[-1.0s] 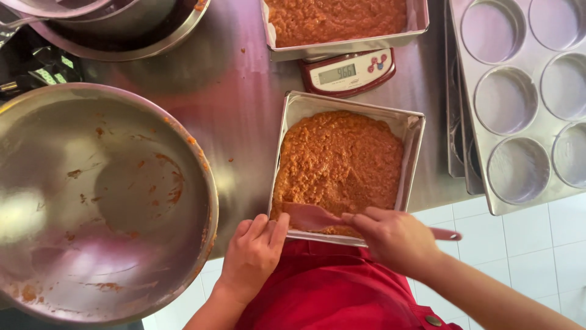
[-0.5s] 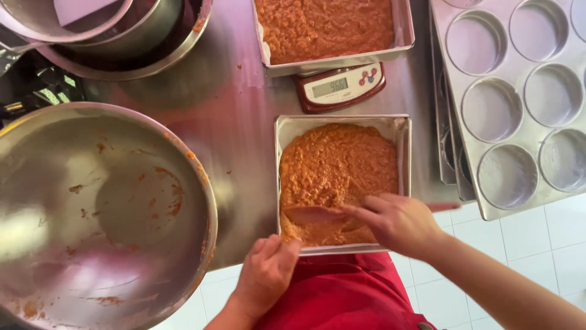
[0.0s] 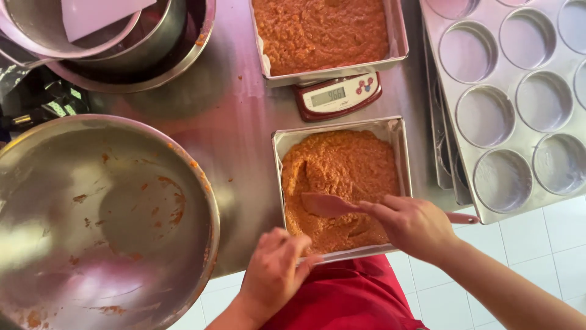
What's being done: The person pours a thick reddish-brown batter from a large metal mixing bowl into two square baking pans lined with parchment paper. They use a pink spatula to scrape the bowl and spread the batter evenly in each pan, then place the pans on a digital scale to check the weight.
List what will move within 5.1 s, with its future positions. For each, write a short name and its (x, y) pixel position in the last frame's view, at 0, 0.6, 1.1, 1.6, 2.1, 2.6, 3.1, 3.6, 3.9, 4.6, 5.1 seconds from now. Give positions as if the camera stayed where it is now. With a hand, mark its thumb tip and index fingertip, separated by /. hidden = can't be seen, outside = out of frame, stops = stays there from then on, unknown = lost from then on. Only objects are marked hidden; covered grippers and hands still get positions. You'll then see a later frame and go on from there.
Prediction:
square metal baking pan of batter: (342, 190) (344, 201) (345, 206) (354, 217) (340, 214) (344, 196) (343, 199) (344, 197) (342, 192) stops
pink spatula: (357, 208) (397, 190) (379, 183) (375, 224) (392, 221) (337, 201) (346, 197) (360, 195) (341, 181) (333, 178) (353, 216)
left hand: (317, 260)/(306, 242) (285, 143)/(294, 118) (272, 207)/(265, 169) (333, 140)/(343, 113) (313, 131)/(324, 115) (276, 137)/(276, 113) (279, 139)/(295, 112) (290, 143)/(286, 96) (277, 140)/(268, 102) (267, 173)/(253, 137) (285, 235)/(290, 210)
right hand: (380, 218)/(362, 204) (410, 203)/(400, 192) (398, 202)/(381, 183) (392, 240)/(380, 225) (407, 238)/(396, 221) (344, 214)/(338, 207) (352, 207)/(347, 201) (370, 206)/(362, 196) (350, 189)/(343, 184) (341, 187)/(336, 181) (375, 228)/(356, 212)

